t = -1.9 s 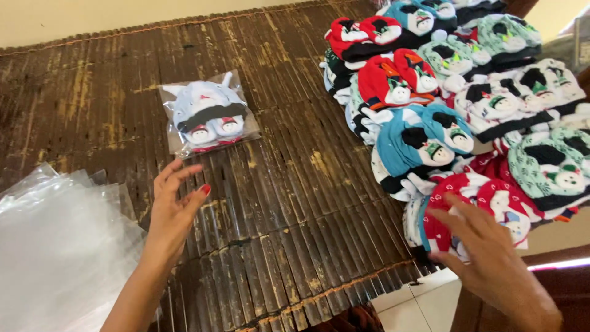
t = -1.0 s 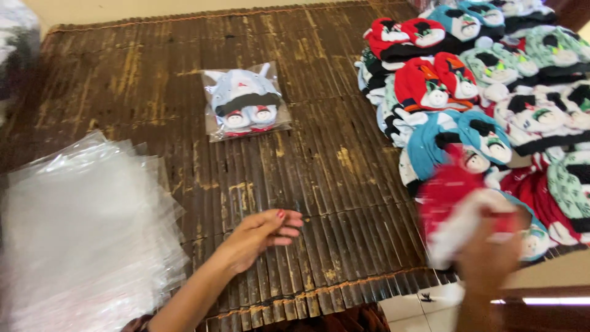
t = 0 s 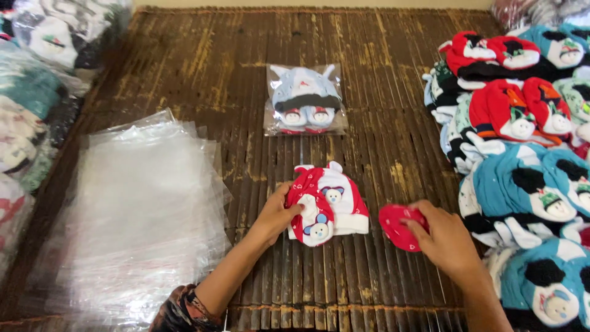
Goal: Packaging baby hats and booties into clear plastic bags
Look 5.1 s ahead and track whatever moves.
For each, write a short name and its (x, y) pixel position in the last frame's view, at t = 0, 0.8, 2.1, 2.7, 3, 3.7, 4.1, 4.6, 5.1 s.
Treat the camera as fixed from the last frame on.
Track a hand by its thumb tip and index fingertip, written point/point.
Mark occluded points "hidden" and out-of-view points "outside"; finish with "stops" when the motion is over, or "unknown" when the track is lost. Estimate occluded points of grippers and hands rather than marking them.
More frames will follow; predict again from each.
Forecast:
red and white baby hat: (334, 198) (319, 196) (328, 195) (323, 197) stops
red bootie with mouse face: (313, 219) (310, 209) (317, 231) (316, 231) (313, 233) (304, 240) (314, 246) stops
red bootie with mouse face: (402, 226) (382, 195) (382, 195) (382, 195) (382, 195) (382, 195) (378, 187) (370, 214) (377, 206)
left hand: (300, 210)/(302, 184) (297, 199)/(288, 182) (312, 212)/(310, 208) (296, 231)/(296, 217) (296, 229)/(297, 222) (291, 232)/(291, 228) (291, 234)/(293, 229) (290, 232)/(291, 230) (319, 222)/(328, 212)
right hand: (410, 225)/(413, 213) (333, 214)/(328, 205) (318, 233)/(316, 220) (332, 241)/(330, 222) (320, 248)/(321, 226) (334, 241)/(331, 236) (390, 205)/(383, 193) (379, 221)/(389, 197) (386, 221)/(380, 201)

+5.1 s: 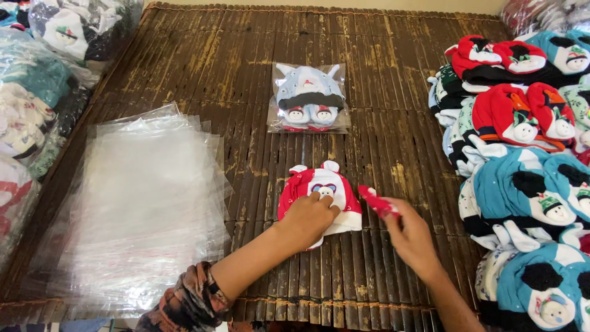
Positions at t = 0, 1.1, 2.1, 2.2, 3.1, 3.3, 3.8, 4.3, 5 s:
red bootie with mouse face: (379, 203) (346, 225) (340, 232) (340, 233) (340, 239) stops
clear plastic bag: (152, 198) (152, 198) (152, 198) (152, 198) (152, 198) (152, 198) (152, 198) (152, 198) (251, 153)
left hand: (320, 218)/(329, 208) (328, 218)/(330, 214) (325, 224)/(330, 215) (324, 224)/(329, 215) (290, 237)/(291, 228) (289, 238)/(292, 230) (276, 238)/(281, 228) (162, 229)/(159, 211) (281, 213)/(280, 213)
right hand: (388, 219)/(382, 198) (339, 250)/(335, 227) (347, 245)/(342, 229) (347, 249)/(343, 232) (316, 254)/(311, 230) (316, 249)/(311, 231) (342, 234)/(328, 226) (349, 230)/(343, 222) (314, 208)/(304, 203)

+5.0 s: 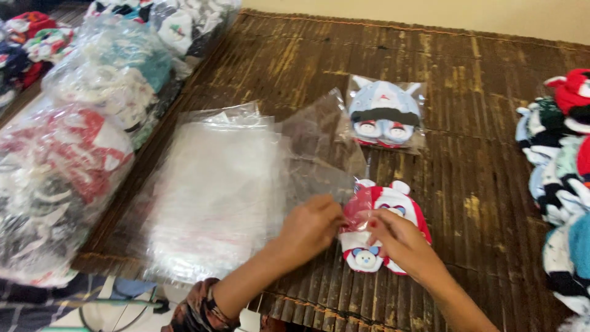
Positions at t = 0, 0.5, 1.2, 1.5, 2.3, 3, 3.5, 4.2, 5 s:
red and white baby hat: (387, 212) (387, 212) (382, 220) (415, 250) (399, 249) (403, 254) (410, 246) (402, 251) (404, 234)
red bootie with mouse face: (364, 259) (364, 259) (356, 261) (402, 300) (394, 299) (393, 301) (391, 300) (389, 302) (386, 285)
red bootie with mouse face: (395, 266) (395, 266) (402, 262) (449, 294) (436, 292) hidden hidden (430, 291) (429, 279)
clear plastic bag: (318, 157) (346, 186) (342, 182) (351, 181) (347, 184) (348, 179) (361, 172) (359, 188) (375, 183)
left hand: (337, 221)/(336, 220) (351, 230)/(351, 226) (358, 214)/(361, 211) (366, 214)/(376, 211) (366, 226)/(365, 211) (378, 207)/(384, 201) (401, 245)/(413, 228) (391, 246)/(405, 222) (391, 267)/(417, 247)
right hand: (371, 222)/(359, 215) (388, 215)/(385, 223) (384, 225)/(397, 218) (429, 254)/(436, 240) (410, 252)/(411, 223) (379, 262)/(370, 235) (375, 264)/(380, 249) (424, 272)/(438, 260) (424, 261)/(432, 230)

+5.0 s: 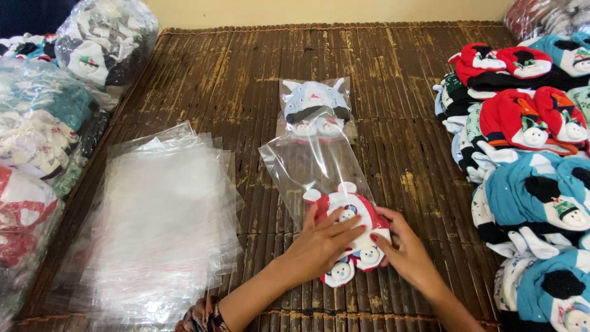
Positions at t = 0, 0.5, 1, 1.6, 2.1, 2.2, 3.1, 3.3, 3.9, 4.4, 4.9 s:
red and white baby hat: (346, 219) (342, 219) (333, 205) (342, 232) (344, 215) (345, 215) (341, 212) (340, 201) (330, 192) (327, 182) (321, 183)
red bootie with mouse face: (338, 271) (339, 266) (331, 246) (330, 281) (331, 260) (333, 259) hidden hidden (320, 228) (317, 217) (313, 218)
red bootie with mouse face: (368, 256) (370, 249) (361, 230) (365, 270) (364, 254) (366, 251) hidden hidden hidden (349, 206) (344, 209)
clear plastic bag: (315, 177) (314, 186) (317, 181) (337, 200) (348, 202) (349, 201) (337, 202) (336, 200) (329, 201) (332, 203) (329, 212)
left hand: (345, 253)/(363, 228) (325, 268)/(317, 231) (315, 260)/(315, 224) (306, 283)/(312, 258) (312, 263)/(314, 255) (316, 259)/(316, 253) (332, 261)/(343, 228) (330, 257)/(342, 230) (341, 262)/(352, 234) (334, 262)/(345, 234) (291, 240)/(279, 212)
right hand: (374, 240)/(377, 210) (389, 243)/(370, 201) (380, 236)/(362, 191) (389, 269)/(382, 244) (384, 258)/(381, 241) (387, 255)/(384, 238) (342, 272)/(341, 235) (343, 257)/(336, 217) (316, 242)/(323, 205) (326, 254)/(331, 205) (393, 219)/(389, 216)

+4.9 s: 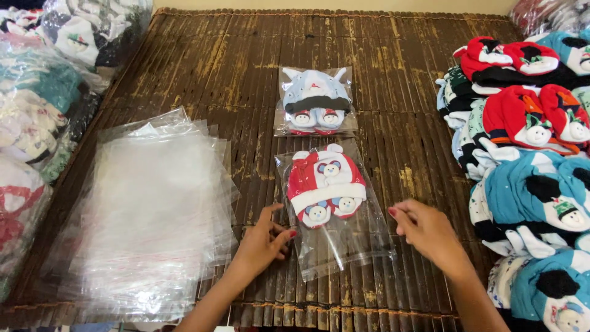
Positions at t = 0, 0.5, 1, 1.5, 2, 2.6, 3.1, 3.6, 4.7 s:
red and white baby hat: (324, 178) (333, 180) (331, 180) (337, 178) (335, 185) (342, 179) (313, 92) (316, 92) (318, 78)
red bootie with mouse face: (315, 214) (316, 215) (316, 215) (321, 194) (320, 216) (325, 209) (297, 115) (299, 115) (302, 102)
red bootie with mouse face: (347, 206) (349, 211) (348, 211) (357, 192) (352, 215) (359, 209) (324, 115) (327, 115) (331, 102)
clear plastic bag: (332, 208) (337, 211) (335, 211) (340, 185) (335, 192) (342, 189) (313, 101) (315, 101) (318, 86)
teal bootie with snowman face: (552, 197) (552, 197) (552, 197) (552, 197) (552, 197) (552, 197) (552, 197) (552, 197) (536, 182)
teal bootie with snowman face: (578, 180) (578, 180) (578, 180) (578, 180) (578, 180) (578, 180) (578, 180) (578, 180) outside
left hand: (292, 235)/(280, 206) (291, 229)/(282, 209) (294, 227)/(293, 227) (294, 205)/(296, 204) (295, 223)/(294, 223) (305, 202)/(300, 185) (282, 112)/(275, 100) (286, 112)/(282, 104) (303, 148)/(301, 123)
right hand: (396, 218)/(392, 215) (389, 217)/(387, 222) (381, 216)/(380, 224) (394, 200)/(389, 203) (391, 221)/(386, 223) (389, 203)/(387, 184) (354, 115)/(348, 103) (354, 116)/(351, 106) (526, 201)/(526, 181)

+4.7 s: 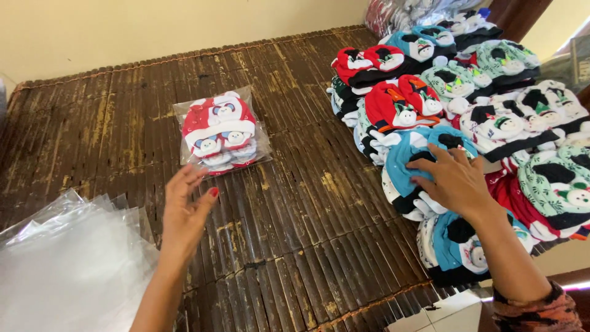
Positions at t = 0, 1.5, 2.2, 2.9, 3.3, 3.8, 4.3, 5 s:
teal baby hat with ears: (413, 164) (276, 227) (271, 227) (275, 223) (274, 223) (272, 223) (273, 220) (271, 215)
teal bootie with snowman face: (415, 166) (271, 242) (264, 240) (258, 239) (258, 239) (258, 239) (258, 239) (258, 234)
teal bootie with snowman face: (452, 143) (295, 220) (289, 218) (308, 199) (323, 189) (332, 198) stops
left hand: (216, 196)/(206, 172) (251, 232)/(251, 225) (250, 233)/(243, 226) (236, 228)/(233, 225) (236, 231)/(228, 211) (241, 229)/(229, 207) (238, 225)/(228, 208) (252, 230)/(248, 215)
right hand: (415, 181)/(411, 165) (299, 208)/(299, 214) (298, 222)/(290, 205) (321, 197)/(314, 193) (304, 211)/(313, 206) (287, 217)/(292, 211) (292, 213)/(289, 203) (278, 239)/(262, 216)

